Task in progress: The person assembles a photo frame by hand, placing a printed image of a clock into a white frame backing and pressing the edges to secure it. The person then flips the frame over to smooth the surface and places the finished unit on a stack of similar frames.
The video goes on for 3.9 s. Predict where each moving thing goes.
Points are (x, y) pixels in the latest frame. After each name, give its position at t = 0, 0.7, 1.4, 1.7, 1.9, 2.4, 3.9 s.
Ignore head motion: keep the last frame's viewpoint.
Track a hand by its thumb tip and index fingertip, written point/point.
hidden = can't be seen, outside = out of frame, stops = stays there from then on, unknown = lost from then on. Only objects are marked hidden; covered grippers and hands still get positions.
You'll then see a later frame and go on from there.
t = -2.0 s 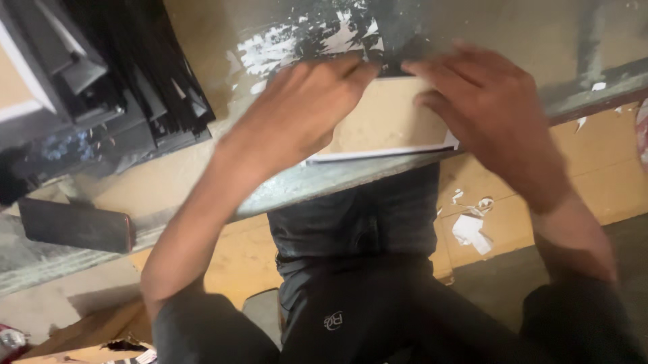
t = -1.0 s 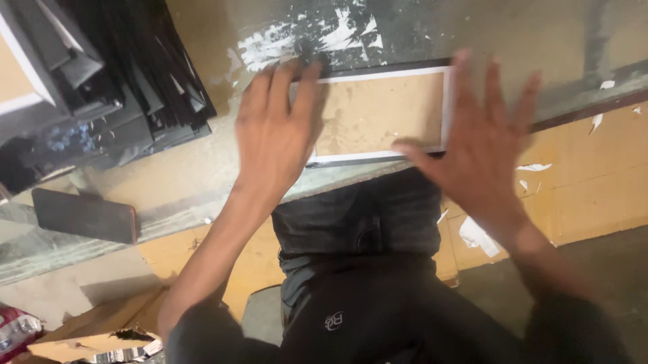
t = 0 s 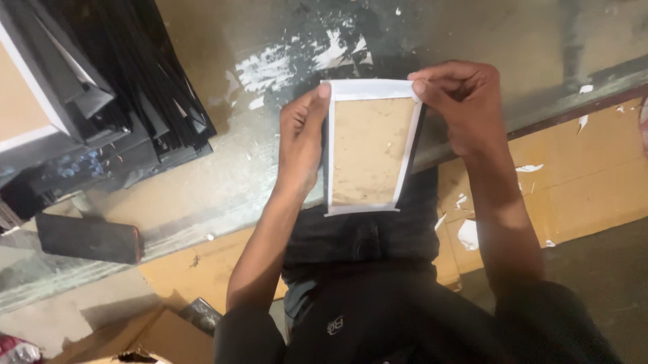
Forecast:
clock-print board with folded edges: (371, 148) (368, 139) (366, 132) (366, 140) (366, 146) (367, 157) (397, 110)
left hand: (326, 89)/(352, 104) (338, 92)/(343, 55) (355, 96)/(358, 75) (376, 43)/outside (380, 56)/(412, 7) outside (349, 111)/(364, 85)
right hand: (419, 84)/(415, 79) (390, 86)/(396, 65) (374, 136)/(358, 92) (378, 134)/(376, 100) (381, 135)/(437, 69) (408, 310)/(364, 219) (411, 107)/(421, 79)

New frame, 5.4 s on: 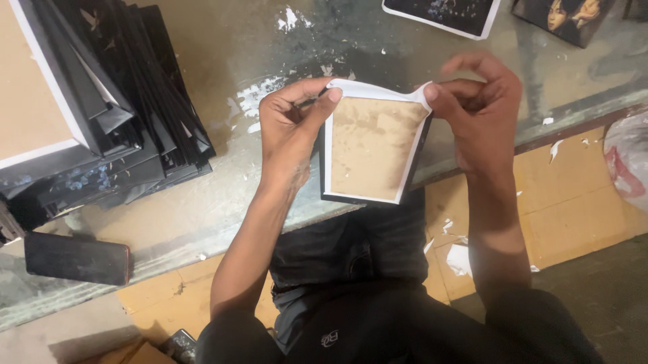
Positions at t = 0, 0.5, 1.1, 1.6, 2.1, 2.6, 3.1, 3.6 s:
clock-print board with folded edges: (372, 145) (369, 145) (338, 153) (336, 152) (335, 153) (320, 151) (288, 130) outside
left hand: (339, 95)/(342, 82) (337, 93)/(341, 82) (318, 113)/(315, 75) (325, 141)/(333, 116) unknown
right hand: (430, 90)/(444, 70) (418, 100)/(465, 97) (378, 103)/(395, 100) (354, 147)/(345, 99) (352, 138)/(352, 112) (341, 138)/(414, 82) (330, 164)/(386, 110) (360, 126)/(387, 87)

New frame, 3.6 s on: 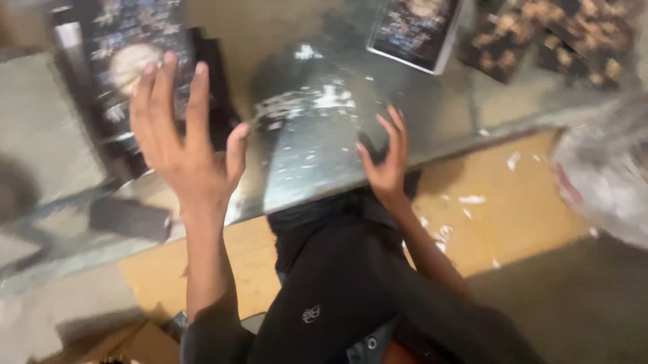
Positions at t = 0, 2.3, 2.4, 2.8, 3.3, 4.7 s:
clock-print board with folded edges: (137, 51) (242, 15) stops
clock-print board with white border: (415, 26) (389, 85) (392, 75) (392, 79) (395, 78) (392, 64)
left hand: (249, 120)/(212, 73) (395, 172)/(384, 112) (402, 177)/(395, 114) (403, 169)/(394, 111) (404, 168)/(392, 111) (379, 114)/(329, 77)

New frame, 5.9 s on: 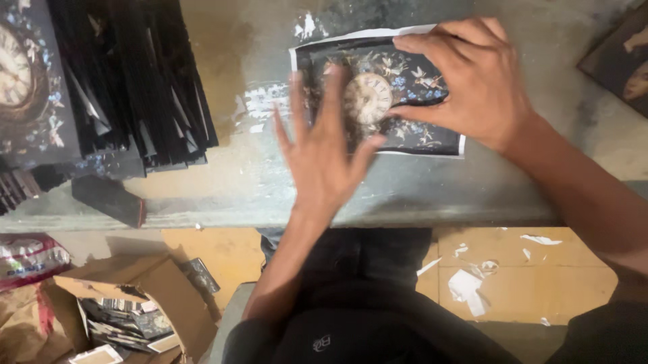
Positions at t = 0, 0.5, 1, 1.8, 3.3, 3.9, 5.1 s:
clock-print board with white border: (380, 93) (371, 99) (372, 99) (371, 101) (370, 102) (373, 96) (374, 102)
left hand: (391, 134)/(337, 70) (426, 130)/(367, 57) (407, 118)/(350, 55) (406, 107)/(350, 56) (393, 112)/(371, 61) (383, 106)/(364, 60) (415, 131)/(384, 70)
right hand: (390, 117)/(406, 51) (399, 111)/(411, 54) (392, 113)/(414, 56) (389, 110)/(412, 56) (385, 110)/(414, 52) (384, 111)/(415, 49) (390, 117)/(421, 48)

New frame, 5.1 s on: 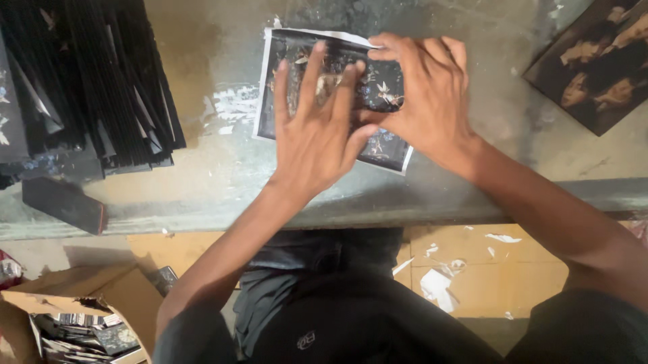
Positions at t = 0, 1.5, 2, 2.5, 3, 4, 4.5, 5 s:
clock-print board with white border: (341, 99) (372, 108) (376, 117) (384, 94) (389, 101) (383, 103) stops
left hand: (382, 127)/(349, 67) (371, 140)/(340, 73) (381, 156)/(347, 85) (386, 142)/(339, 65) (393, 112)/(345, 34) (396, 127)/(348, 43) (382, 94)/(333, 23) (361, 74)/(312, 2)
right hand: (360, 114)/(383, 44) (374, 84)/outside (381, 83)/(376, 53) (390, 110)/(374, 72) (393, 112)/(379, 74) (394, 118)/(375, 79) (395, 117)/(378, 84) (389, 113)/(381, 85)

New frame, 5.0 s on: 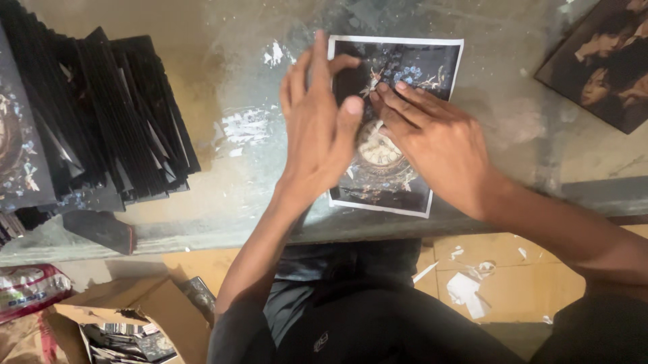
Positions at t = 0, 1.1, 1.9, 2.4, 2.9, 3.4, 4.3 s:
clock-print board with white border: (390, 124) (401, 120) (400, 137) (405, 131) (404, 132) (399, 140) (397, 129)
left hand: (360, 101)/(312, 33) (419, 235)/(443, 151) (425, 214)/(469, 130) (441, 158)/(477, 74) (446, 188)/(482, 111) (442, 159)/(450, 101) (429, 107)/(463, 64)
right hand: (394, 129)/(384, 103) (406, 182)/(514, 141) (408, 193)/(490, 131) (405, 196)/(498, 132) (408, 194)/(493, 127) (409, 188)/(503, 133) (403, 190)/(498, 132)

